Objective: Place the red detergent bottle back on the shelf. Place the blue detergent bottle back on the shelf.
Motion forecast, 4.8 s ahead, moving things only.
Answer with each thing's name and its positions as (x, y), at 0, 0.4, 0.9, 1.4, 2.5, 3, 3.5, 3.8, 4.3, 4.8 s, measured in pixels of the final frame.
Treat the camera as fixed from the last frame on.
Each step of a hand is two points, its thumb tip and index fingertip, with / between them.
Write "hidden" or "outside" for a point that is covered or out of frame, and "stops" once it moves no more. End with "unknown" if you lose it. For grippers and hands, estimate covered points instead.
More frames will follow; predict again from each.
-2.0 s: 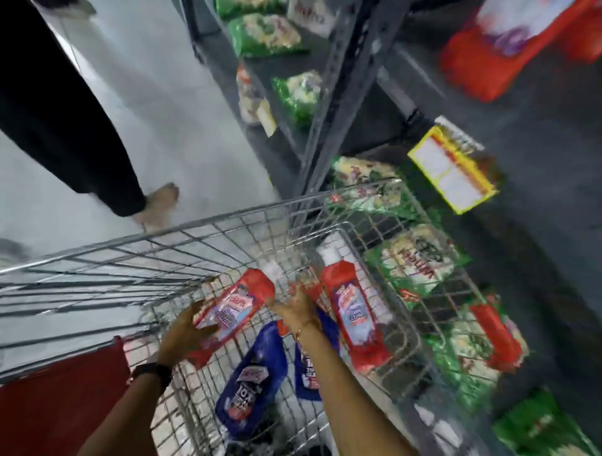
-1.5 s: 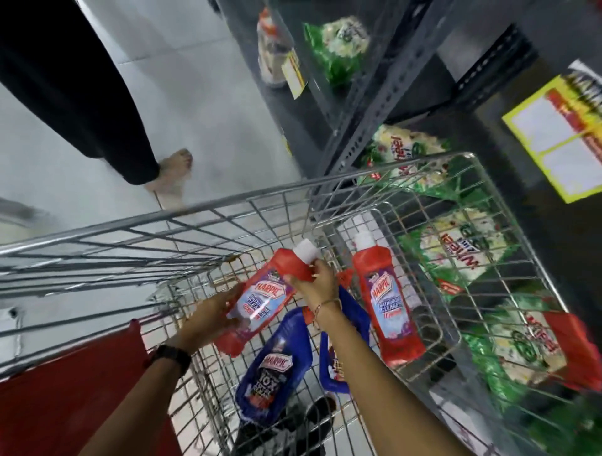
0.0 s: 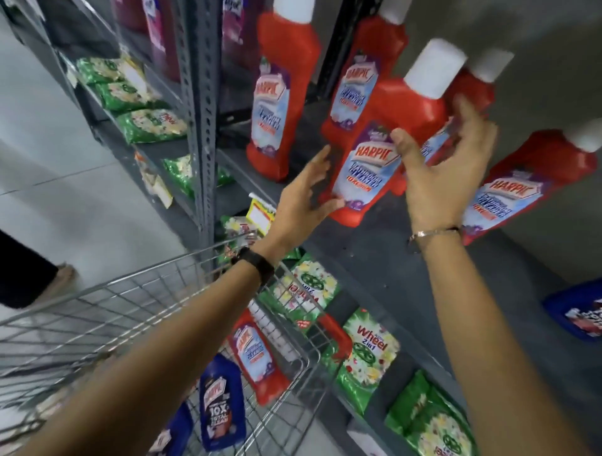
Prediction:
red Harpic bottle with white cap: (386, 143) (384, 157) stops
red Harpic bottle with white cap: (256, 355) (256, 355) (251, 351) (246, 320) (497, 234) (503, 241) stops
blue Harpic bottle with orange cap: (221, 402) (221, 402) (221, 402) (221, 402) (221, 402) (221, 402) (221, 402) (223, 397) (228, 369) (304, 323)
left hand: (347, 198)/(329, 146) (218, 344)/(211, 327) (237, 328)/(229, 321) (237, 305)/(231, 272) (510, 217)/(503, 197) (426, 252)/(414, 208) (198, 404)/(192, 382) (218, 412)/(205, 407) (224, 394)/(206, 375) (293, 377)/(284, 335)
right hand: (403, 123)/(455, 100) (246, 315)/(263, 306) (250, 367)/(257, 357) (245, 349)/(258, 333) (453, 267)/(481, 257) (454, 283)/(510, 287) (230, 355)/(248, 342) (215, 383)/(228, 373) (222, 361)/(236, 343) (322, 352)/(350, 312)

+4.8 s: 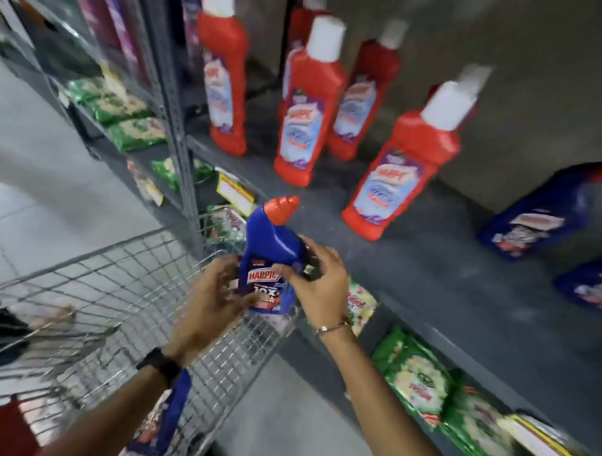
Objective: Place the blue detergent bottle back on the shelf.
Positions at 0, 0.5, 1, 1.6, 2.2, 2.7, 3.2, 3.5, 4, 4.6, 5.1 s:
blue Harpic bottle with orange cap: (270, 261) (564, 317) outside outside outside outside outside outside outside outside outside
blue Harpic bottle with orange cap: (164, 416) (164, 416) (164, 416) (164, 416) (169, 399) (170, 386) (237, 296) (401, 254) (534, 274) stops
left hand: (260, 298)/(248, 265) (562, 371)/(543, 306) outside (271, 285)/(269, 265) (155, 415)/(145, 399) (157, 400)/(155, 384) (224, 321)/(220, 286) (385, 278)/(365, 245) (488, 297)/(485, 263) (574, 391)/(599, 346) outside
right hand: (272, 266)/(296, 238) outside outside (398, 294)/(415, 287) (176, 370)/(195, 361) (175, 364)/(189, 354) (246, 292)/(257, 273) (424, 266)/(439, 228) (569, 282)/(593, 255) outside outside

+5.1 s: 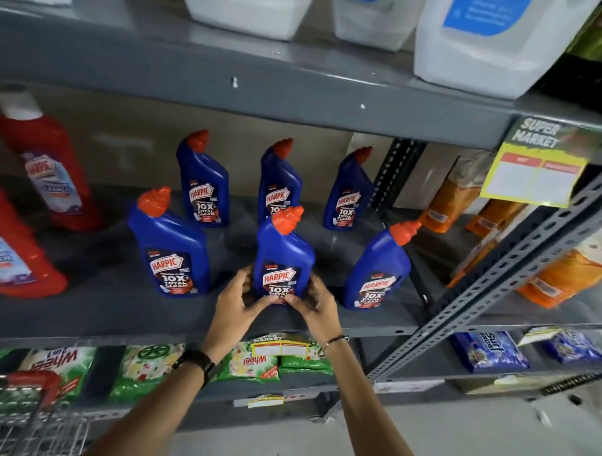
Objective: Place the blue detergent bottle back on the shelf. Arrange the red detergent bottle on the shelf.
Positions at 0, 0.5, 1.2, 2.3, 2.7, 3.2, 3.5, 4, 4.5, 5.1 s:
red Harpic bottle with white cap: (19, 252) (19, 252) (19, 252) (19, 252) (19, 252) (19, 252) (19, 252) (19, 252) outside outside
blue Harpic bottle with orange cap: (282, 259) (287, 261) (296, 270) stops
blue Harpic bottle with orange cap: (170, 248) (170, 248) (170, 248) (192, 257) (195, 262) stops
left hand: (277, 298)/(264, 269) (282, 300)/(268, 271) (159, 290)/(117, 265) (178, 282)/(166, 259) (16, 284)/outside outside outside outside outside outside
right hand: (287, 298)/(299, 274) (291, 300)/(302, 275) (199, 310)/(217, 279) (207, 294)/(224, 268) (103, 323)/(105, 302) (30, 283)/(57, 254) (11, 293)/(38, 269) (5, 300)/(32, 275) outside outside

